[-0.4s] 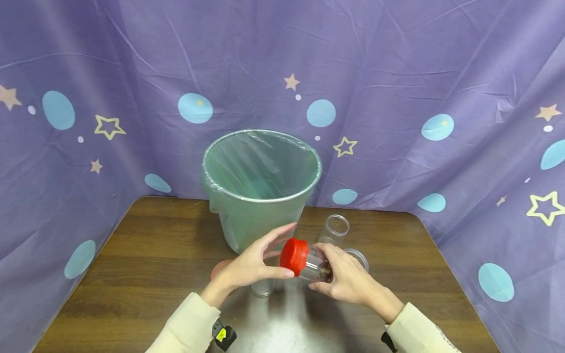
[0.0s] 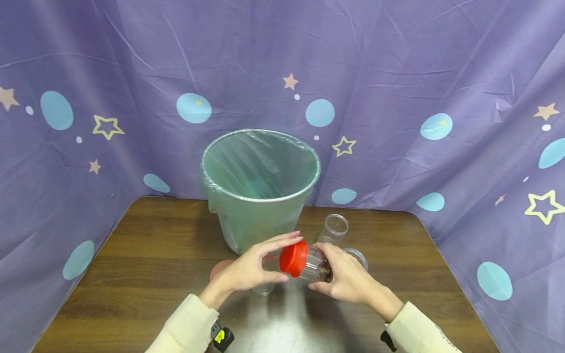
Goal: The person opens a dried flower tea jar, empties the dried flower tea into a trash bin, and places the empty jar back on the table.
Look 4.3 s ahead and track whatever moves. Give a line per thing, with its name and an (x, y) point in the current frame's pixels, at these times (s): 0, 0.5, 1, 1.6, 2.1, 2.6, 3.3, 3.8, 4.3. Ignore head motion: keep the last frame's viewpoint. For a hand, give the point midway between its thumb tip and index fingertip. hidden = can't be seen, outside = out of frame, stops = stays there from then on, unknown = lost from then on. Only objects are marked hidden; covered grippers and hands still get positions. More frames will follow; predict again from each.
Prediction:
clear plastic tea jar: (316, 266) (316, 266) (316, 264) (316, 262) (319, 257) (324, 254) (329, 251) stops
left hand: (288, 258) (290, 255) (289, 247) (285, 243) (283, 243) (283, 244) (285, 249) (286, 253) (288, 255)
right hand: (305, 265) (304, 266) (306, 263) (308, 263) (313, 259) (319, 257) (324, 254) stops

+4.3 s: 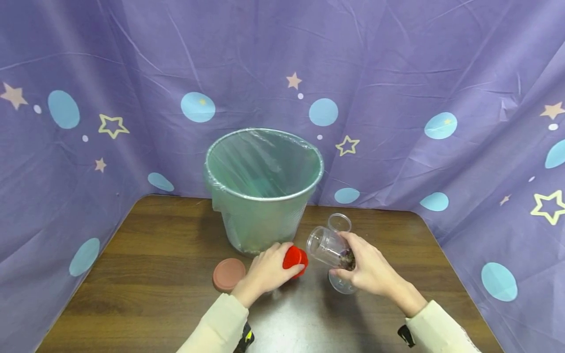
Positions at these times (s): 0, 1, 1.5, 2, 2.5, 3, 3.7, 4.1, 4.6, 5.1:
left hand: (291, 254) (293, 260) (294, 260) (295, 261) (296, 266) (295, 268) (296, 271) (296, 269) stops

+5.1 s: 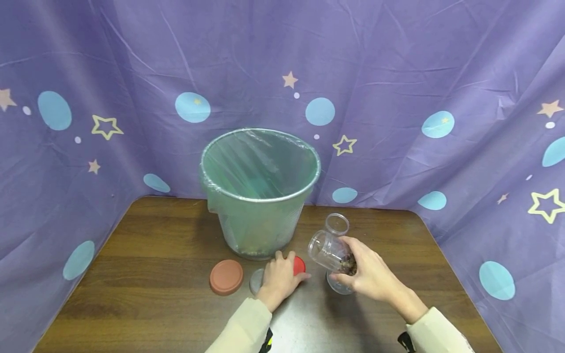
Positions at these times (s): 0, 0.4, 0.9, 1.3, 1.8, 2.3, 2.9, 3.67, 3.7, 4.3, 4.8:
clear plastic tea jar: (334, 253) (332, 255) (338, 251) (342, 248) (346, 239) (349, 234) (352, 217) (351, 195) (351, 195) (350, 181) (342, 166)
left hand: (294, 267) (293, 262) (286, 256) (275, 258) (246, 253) (226, 245) (195, 214) (178, 180) (178, 178) (183, 158) (193, 156)
right hand: (329, 257) (328, 258) (333, 255) (337, 252) (342, 244) (344, 239) (346, 223) (347, 201) (347, 200) (346, 186) (338, 172)

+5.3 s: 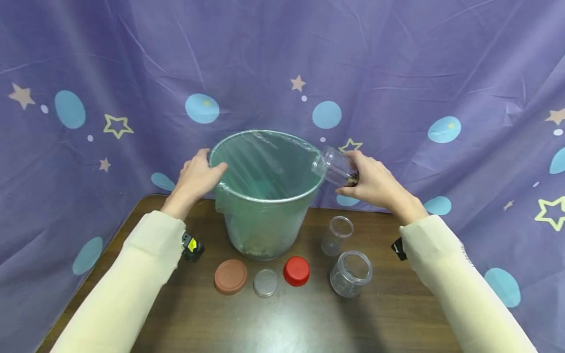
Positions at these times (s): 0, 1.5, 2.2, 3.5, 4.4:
clear plastic tea jar: (337, 169) (329, 160) (324, 157) (317, 162) (317, 159)
right hand: (334, 174) (329, 160) (322, 157) (315, 158) (318, 158)

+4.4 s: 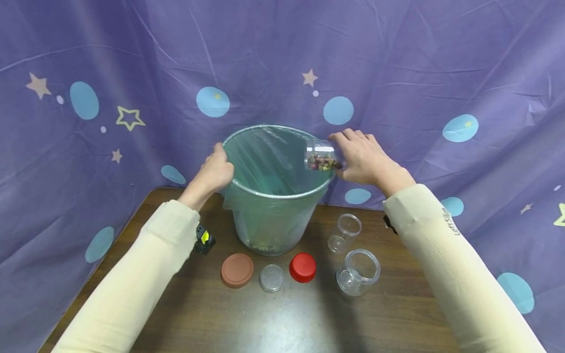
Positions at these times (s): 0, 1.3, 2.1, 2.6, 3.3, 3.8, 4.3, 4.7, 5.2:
clear plastic tea jar: (328, 156) (321, 159) (322, 158) (329, 156) (338, 153) (338, 150) (334, 144) (330, 146) (325, 150)
right hand: (328, 155) (324, 153) (325, 154) (329, 156) (340, 151) (343, 146) (339, 134) (332, 136) (325, 134)

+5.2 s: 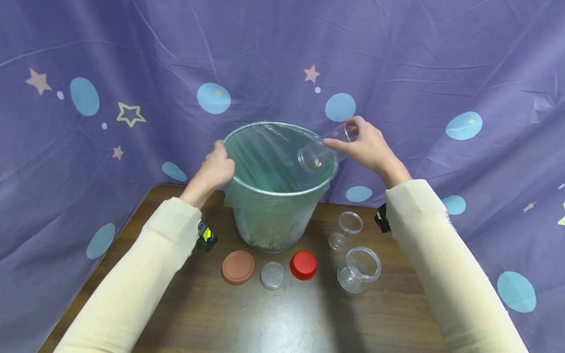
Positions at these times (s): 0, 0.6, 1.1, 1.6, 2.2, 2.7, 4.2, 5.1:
clear plastic tea jar: (327, 147) (314, 159) (318, 160) (318, 157) (318, 158) (321, 154) (350, 148) (375, 162)
right hand: (327, 131) (305, 140) (307, 142) (313, 148) (318, 148) (321, 155) (345, 152) (365, 159)

